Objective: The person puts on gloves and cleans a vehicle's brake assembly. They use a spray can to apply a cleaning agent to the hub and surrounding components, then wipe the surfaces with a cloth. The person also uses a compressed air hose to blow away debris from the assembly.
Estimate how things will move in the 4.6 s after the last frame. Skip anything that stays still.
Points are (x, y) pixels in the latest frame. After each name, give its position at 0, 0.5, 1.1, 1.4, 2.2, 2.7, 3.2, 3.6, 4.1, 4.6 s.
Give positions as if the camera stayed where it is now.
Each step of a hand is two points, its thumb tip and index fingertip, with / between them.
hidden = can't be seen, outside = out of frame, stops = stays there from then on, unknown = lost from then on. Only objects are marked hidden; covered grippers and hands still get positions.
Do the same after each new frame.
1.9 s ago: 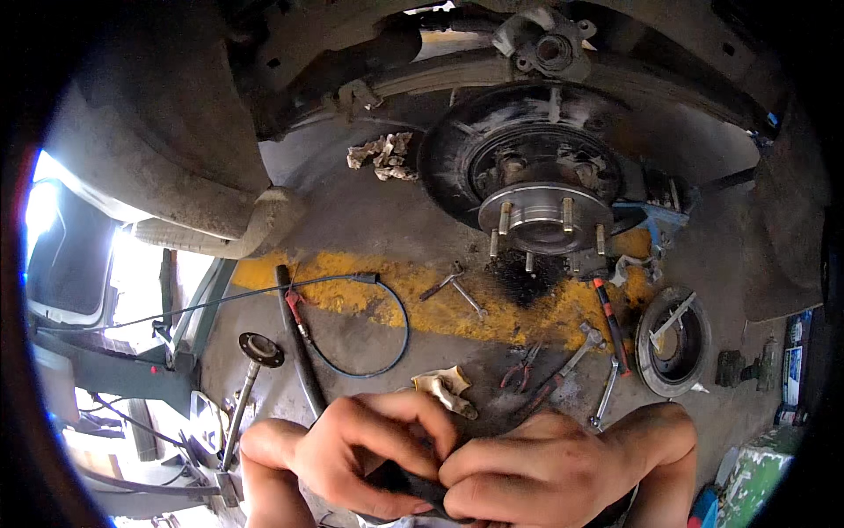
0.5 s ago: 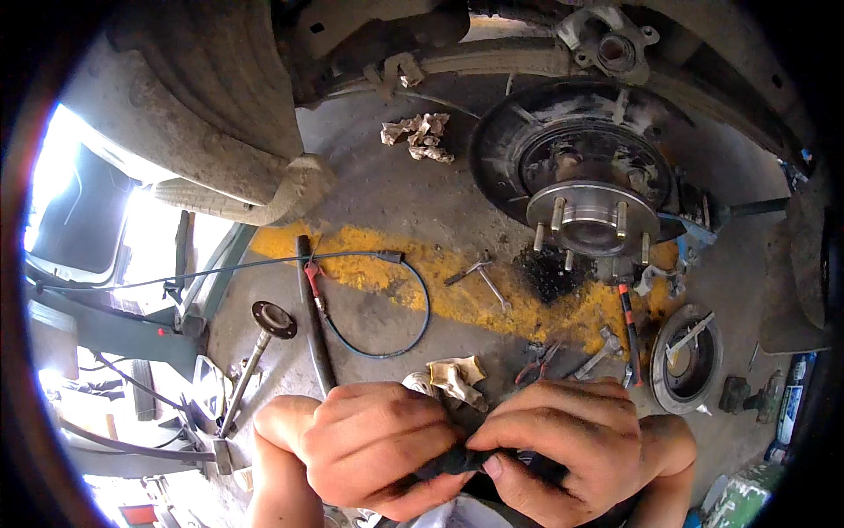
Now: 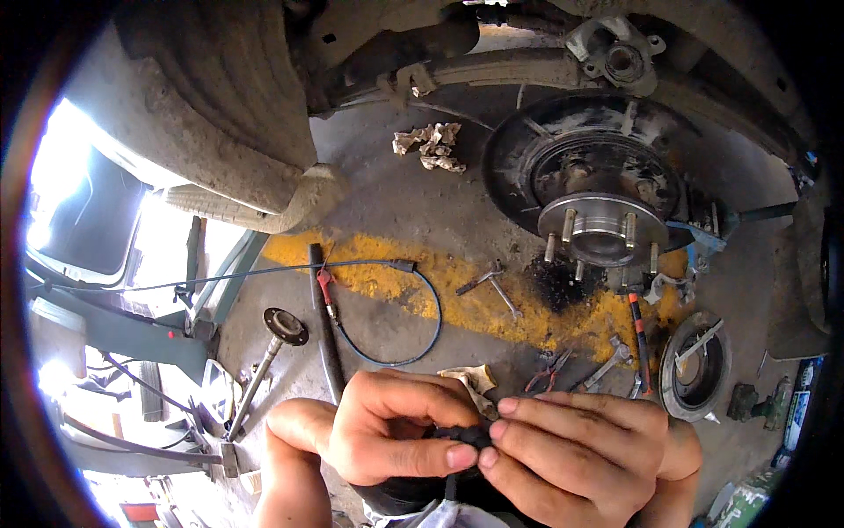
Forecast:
left hand: (459, 463)/(475, 444) (466, 488)/(498, 454) (475, 520)/outside (506, 493)/(530, 513) (474, 519)/(506, 523) outside outside outside outside (358, 497)/(390, 494)
right hand: (519, 475)/(510, 461) (505, 464)/(505, 462) (534, 453)/(548, 437) (536, 460)/(545, 443) (527, 437)/(547, 425) (512, 409)/(531, 395) (567, 481)/(569, 462) unknown

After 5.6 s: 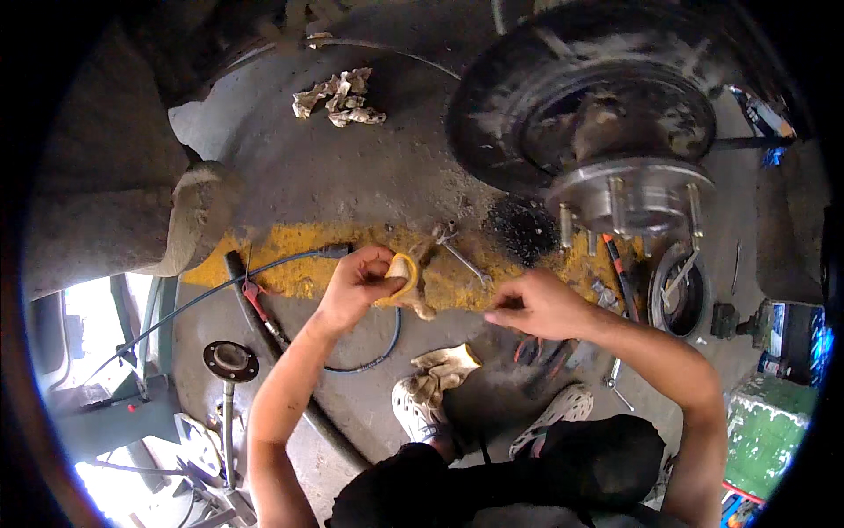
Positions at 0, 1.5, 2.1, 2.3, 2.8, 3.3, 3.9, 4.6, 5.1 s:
left hand: (403, 281)/(402, 268) (377, 229)/(363, 227) (368, 261)/(357, 264) (348, 275)/(336, 283) (347, 247)/(340, 267) (410, 244)/(416, 235) (456, 351)/(465, 344) (398, 361)/(405, 355) (493, 343)/(501, 328)
right hand: (493, 320)/(502, 312) (376, 170)/(368, 182) (318, 165)/(311, 180) (291, 191)/(304, 192) (332, 97)/(281, 92) (316, 128)/(293, 129) (354, 264)/(357, 194) (465, 347)/(467, 340) (517, 299)/(522, 270)

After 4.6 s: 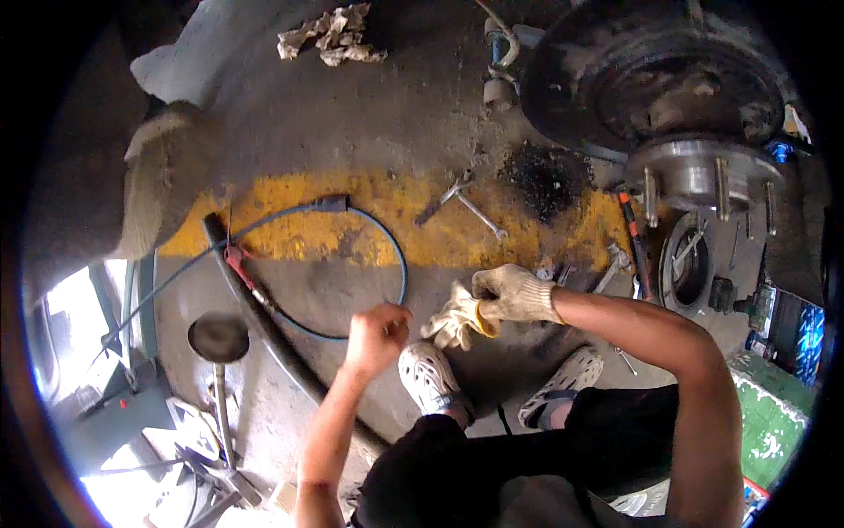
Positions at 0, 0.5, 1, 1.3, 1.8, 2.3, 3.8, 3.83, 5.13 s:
blue and white spray can with red straw: (621, 414) (621, 414) (621, 414) (621, 414) (621, 414) (621, 414) (634, 380) (636, 372) (674, 296)
left hand: (405, 331)/(413, 324) (512, 308)/(519, 291) (630, 253)/(637, 259) (660, 235)/(666, 239) (671, 221)/(667, 232) (642, 216)/(643, 218) (764, 158)/(751, 119) (764, 162)/(752, 122) (744, 127)/(733, 111)
right hand: (479, 312)/(479, 304) (544, 262)/(547, 229) (645, 291)/(651, 298) (646, 291)/(654, 297) (640, 268)/(641, 261) (585, 285)/(585, 268) (619, 376)/(645, 368) (621, 369)/(647, 360) (695, 258)/(723, 227)

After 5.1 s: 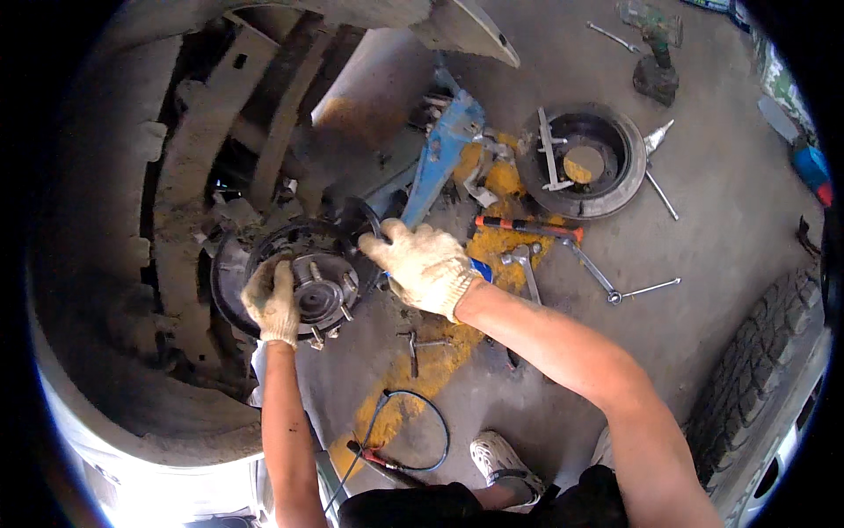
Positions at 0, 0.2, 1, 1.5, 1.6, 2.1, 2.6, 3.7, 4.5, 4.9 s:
blue and white spray can with red straw: (475, 271) (410, 270) (468, 229) (455, 242) (457, 243) (454, 241) (458, 241) (409, 312) (470, 372) (399, 368)
left hand: (282, 263)/(285, 257) (273, 267)/(276, 261) (267, 291)/(266, 282) (259, 294)/(257, 281) (260, 291)/(258, 278) (262, 285)/(261, 277) unknown
right hand: (402, 268)/(374, 239) (417, 270)/(390, 236) (377, 247)/(363, 240) (377, 246)/(371, 239) (375, 253)/(365, 233) (372, 241)/(362, 227) (381, 243)/(364, 227) (419, 314)/(405, 277) (494, 364)/(483, 316) (428, 356)/(408, 304)

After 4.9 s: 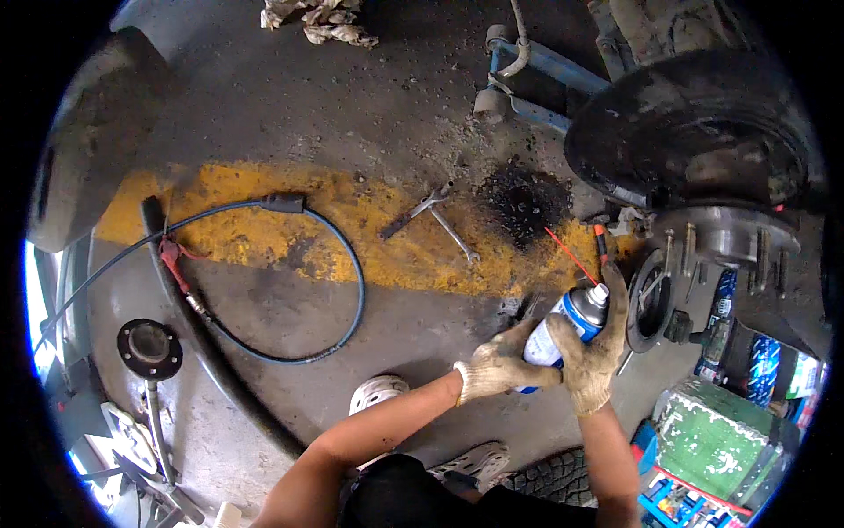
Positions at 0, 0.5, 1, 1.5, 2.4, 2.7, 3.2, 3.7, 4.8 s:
blue and white spray can with red straw: (561, 333) (541, 264) (547, 205) (565, 148) (487, 326) stops
red-handled pliers: (514, 334) (514, 334) (514, 334) (514, 334) (514, 334) (514, 334) (514, 334) (522, 328) (605, 248)
left hand: (558, 373)/(556, 327) (489, 370)/(526, 301) (493, 338)/(538, 283) (595, 257)/(626, 211) (576, 230)/(593, 216) (523, 226)/(535, 213) (495, 239)/(502, 228) (511, 266)/(511, 256) (645, 237)/(634, 252)
right hand: (549, 324)/(613, 274) (501, 317)/(585, 259) (519, 266)/(610, 227) (505, 370)/(601, 316) (449, 374)/(502, 342) (589, 383)/(602, 378) (568, 402)/(572, 394) (505, 353)/(527, 336) (618, 320)/(597, 297)

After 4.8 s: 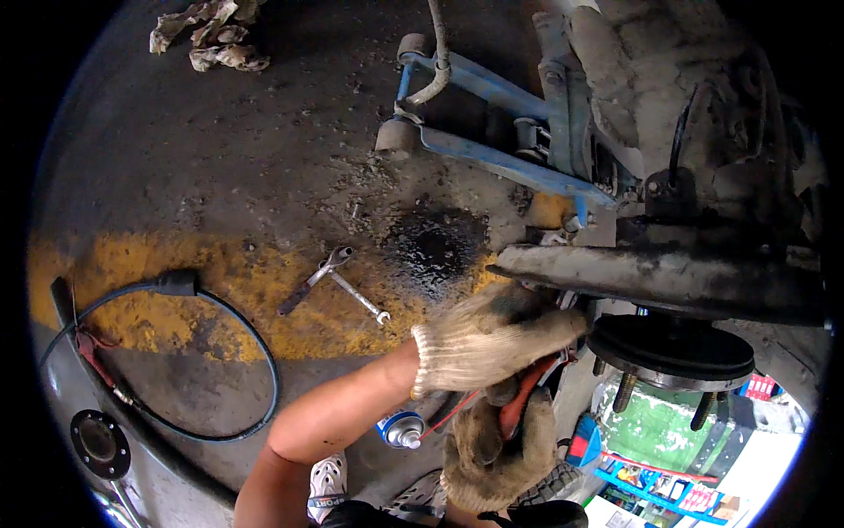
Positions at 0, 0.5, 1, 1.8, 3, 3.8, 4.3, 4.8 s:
blue and white spray can with red straw: (400, 426) (400, 426) (400, 426) (400, 426) (400, 426) (400, 426) (388, 406) (382, 393)
red-handled pliers: (530, 383) (552, 378) (534, 355) (537, 335) (570, 358) (480, 388) hidden hidden
left hand: (576, 337)/(561, 334) (585, 356)/(582, 329) (580, 321)/(571, 315) (558, 289)/(574, 307) (570, 338)/(572, 308) (436, 400)/(457, 371) (353, 392)/(346, 352) (539, 357)/(550, 329)
right hand: (543, 408)/(520, 372) (563, 399)/(536, 356) (538, 380)/(522, 336) (443, 376)/(562, 351) (544, 388)/(495, 355) (447, 430)/(460, 402) (375, 429)/(420, 385) (395, 437)/(445, 401)

